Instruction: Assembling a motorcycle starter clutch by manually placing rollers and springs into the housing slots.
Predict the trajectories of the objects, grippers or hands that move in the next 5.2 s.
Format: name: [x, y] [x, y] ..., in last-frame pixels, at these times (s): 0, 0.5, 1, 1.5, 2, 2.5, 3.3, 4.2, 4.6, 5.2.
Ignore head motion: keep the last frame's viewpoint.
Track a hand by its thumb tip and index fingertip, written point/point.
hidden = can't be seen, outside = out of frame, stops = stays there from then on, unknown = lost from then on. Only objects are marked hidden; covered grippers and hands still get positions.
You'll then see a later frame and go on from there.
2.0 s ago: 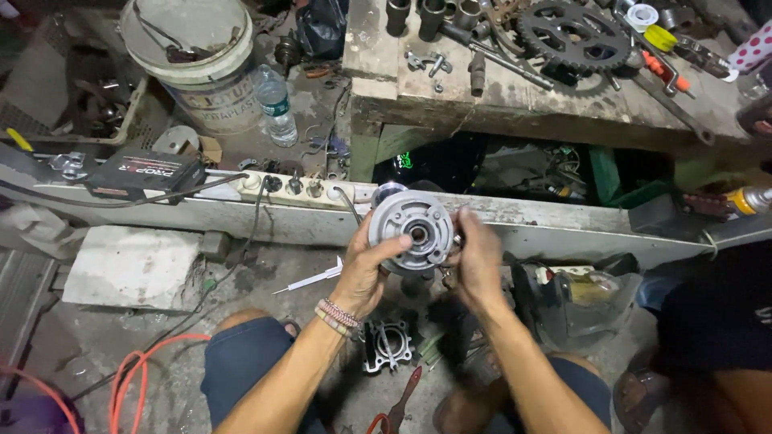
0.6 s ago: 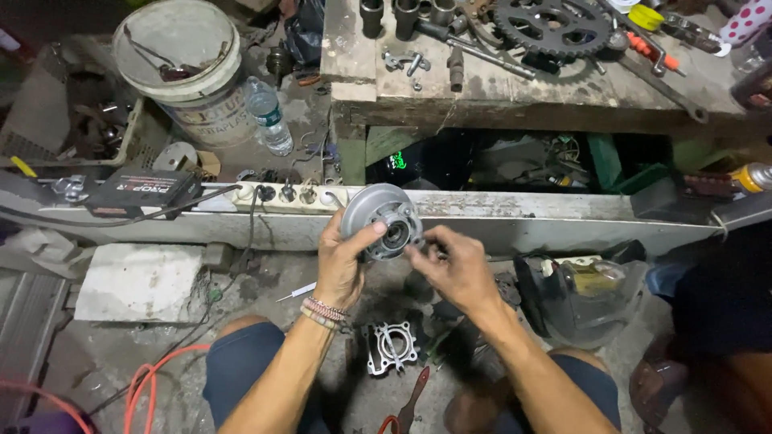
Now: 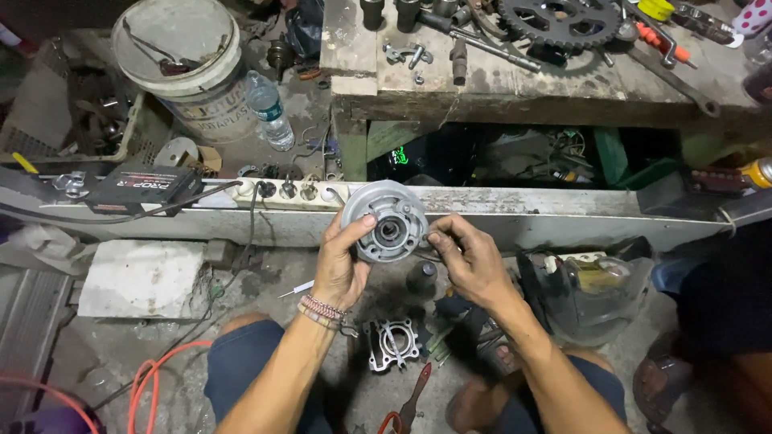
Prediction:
round silver metal housing: [384, 222] [382, 224] [395, 236] [392, 232] [389, 236] [392, 239] [394, 242] [386, 242] [392, 252] [377, 235]
steel stud bolt: hidden [459, 248] [464, 241] [460, 239] [426, 242] [423, 236] [428, 242] [420, 246] [424, 254] [411, 235]
left hand: [376, 219]/[369, 197] [374, 223]/[369, 199] [388, 234]/[385, 211] [393, 234]/[381, 206] [390, 233]/[382, 211] [394, 239]/[384, 215] [405, 240]/[391, 224] [395, 235]/[384, 221] [396, 239]/[394, 227] [383, 226]/[371, 216]
right hand: [434, 231]/[427, 235] [432, 234]/[430, 234] [434, 231]/[435, 224] [434, 230]/[434, 225] [431, 244]/[432, 250] [428, 239]/[428, 209] [433, 232]/[432, 235] [426, 233]/[425, 242] [434, 242]/[431, 249] [419, 252]/[427, 248]

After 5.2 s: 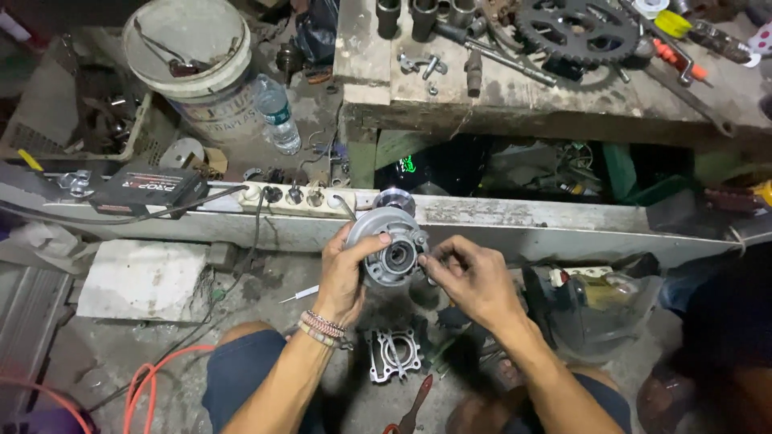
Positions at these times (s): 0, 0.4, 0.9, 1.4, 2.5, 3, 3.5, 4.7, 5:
flat metal locking plate: hidden hidden [443, 261] hidden hidden hidden [437, 274] [464, 255] [457, 255]
left hand: [393, 238]/[380, 226] [399, 242]/[383, 234] [411, 248]/[390, 242] [405, 242]/[385, 238] [408, 248]/[392, 242] [412, 252]/[393, 243] [395, 247]/[384, 235] [413, 257]/[384, 253] [416, 256]/[388, 257]
right hand: [428, 264]/[435, 260] [432, 262]/[435, 257] [433, 263]/[438, 261] [431, 257]/[436, 248] [427, 259]/[427, 240] [430, 266]/[427, 250] [447, 271]/[439, 264] [427, 252]/[432, 242] [429, 255]/[429, 252]

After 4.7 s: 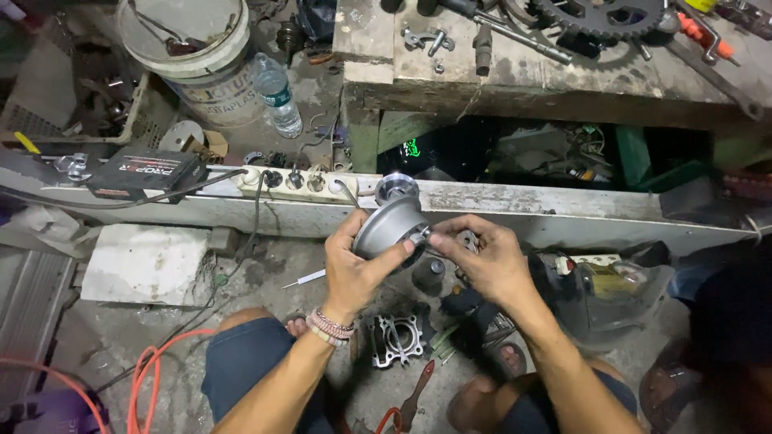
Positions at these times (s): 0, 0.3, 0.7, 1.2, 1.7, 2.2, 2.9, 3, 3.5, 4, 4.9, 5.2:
round silver metal housing: [391, 231] [391, 230] [385, 227] [398, 249] [401, 248] [399, 251] [400, 260] [401, 257] [394, 262] [417, 285] stops
steel stud bolt: [423, 234] [424, 231] [417, 217] [425, 232] [428, 239] [418, 241] [431, 231] [433, 230] [444, 222] [430, 232] stops
flat metal locking plate: [468, 241] [460, 242] [469, 258] [466, 244] [467, 236] [455, 264] [439, 255] [443, 253] [481, 259] hidden hidden hidden
left hand: [414, 244]/[385, 240] [418, 242]/[389, 244] [403, 223]/[380, 225] [391, 212]/[389, 226] [395, 224]/[394, 218] [377, 227]/[388, 209] [392, 227]/[390, 230] [411, 223]/[412, 222] [380, 209]/[413, 229] [421, 239]/[429, 232] [409, 234]/[427, 232] [415, 232]/[428, 232]
right hand: [430, 238]/[435, 228] [432, 242]/[431, 238] [448, 224]/[443, 231] [431, 242]/[426, 216] [426, 237]/[432, 219] [423, 241]/[420, 228] [414, 250]/[411, 239] [414, 249]/[411, 238] [458, 225]/[445, 222] [445, 230]/[437, 234] [449, 222]/[443, 254] [442, 222]/[439, 254]

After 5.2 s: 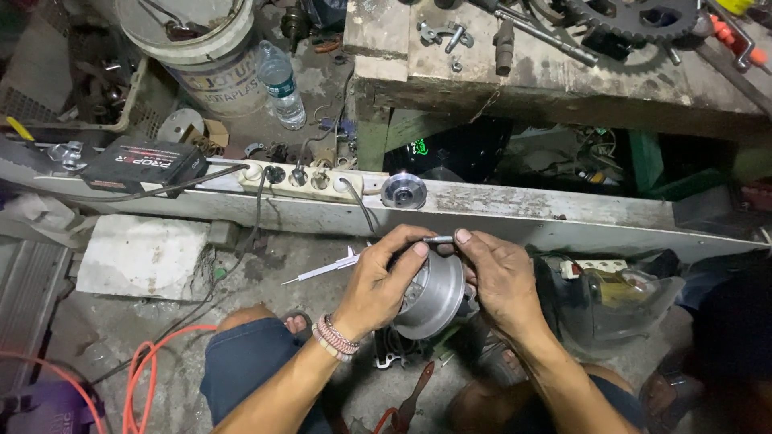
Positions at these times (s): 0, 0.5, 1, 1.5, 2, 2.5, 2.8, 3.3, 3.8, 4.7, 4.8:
round silver metal housing: [428, 292] [392, 259] [392, 253] [417, 253] [423, 255] [440, 249] [419, 237] [418, 238] [412, 235] [396, 233] [400, 235]
steel stud bolt: [438, 240] [466, 223] [448, 229] [450, 225] [458, 217] [480, 203] [471, 207] [472, 206] [475, 201] [459, 216] [456, 216]
flat metal locking plate: hidden hidden hidden hidden [481, 282] [499, 270] [492, 273] [495, 274] [490, 273] [483, 272] [480, 273]
left hand: [426, 242]/[440, 241] [368, 199]/[405, 213] [362, 214]/[395, 213] [378, 212]/[395, 209] [395, 216]/[401, 226] [400, 222]/[409, 226] [376, 215]/[385, 220] [377, 216]/[384, 220] [371, 213]/[377, 215] [367, 197]/[380, 201] [378, 200]/[386, 208]
right hand: [454, 230]/[449, 263] [485, 218]/[476, 252] [468, 227]/[458, 251] [466, 222]/[453, 245] [481, 198]/[480, 256] [494, 200]/[468, 214] [491, 197]/[467, 227] [492, 191]/[485, 244] [495, 196]/[481, 221] [477, 210]/[471, 237] [471, 211]/[467, 241]

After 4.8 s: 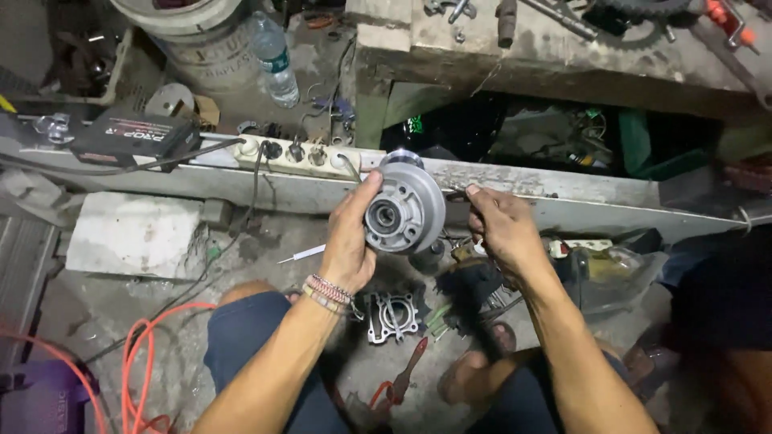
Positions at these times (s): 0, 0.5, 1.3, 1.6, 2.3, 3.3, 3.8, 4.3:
round silver metal housing: [403, 209] [419, 225] [426, 231] [424, 230] [423, 238] [414, 237] [381, 212] [357, 193]
flat metal locking plate: [479, 247] [462, 263] [464, 270] [464, 265] [476, 269] [463, 247] [456, 236] [436, 233]
left hand: [382, 174]/[389, 182] [399, 182]/[403, 198] [405, 182]/[419, 198] [406, 184]/[417, 196] [410, 192]/[420, 205] [421, 216]/[420, 209] [368, 194]/[368, 166] [338, 164]/[329, 155]
right hand: [471, 187]/[466, 217] [444, 201]/[433, 220] [436, 226]/[432, 236] [447, 208]/[437, 219] [441, 217]/[452, 242] [448, 220]/[446, 235] [438, 166]/[428, 202] [416, 193]/[415, 203]

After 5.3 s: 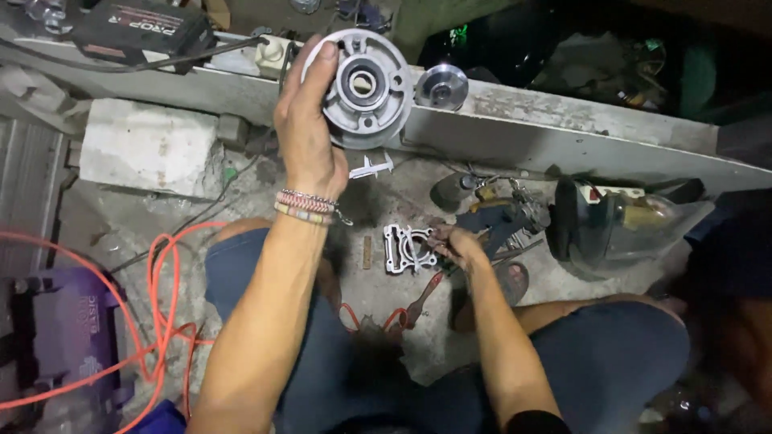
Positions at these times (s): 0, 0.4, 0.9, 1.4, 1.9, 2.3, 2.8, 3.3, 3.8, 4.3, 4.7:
round silver metal housing: [359, 89] [364, 89] [360, 85] [383, 86] [390, 87] [391, 90] [397, 94] [397, 92] [398, 95] [400, 94] [406, 95]
left hand: [330, 52]/[322, 35] [340, 48]/[322, 35] [334, 46]/[320, 36] [361, 51]/[347, 36] [371, 52]/[360, 35] [372, 55]/[359, 38] [376, 58]/[368, 44] [373, 55]/[369, 40] [378, 57]/[371, 43] [380, 61]/[372, 40] [386, 61]/[380, 44]
right hand: [438, 235]/[431, 227] [427, 210]/[416, 196] [504, 51]/[510, 57] outside outside outside outside outside outside outside outside

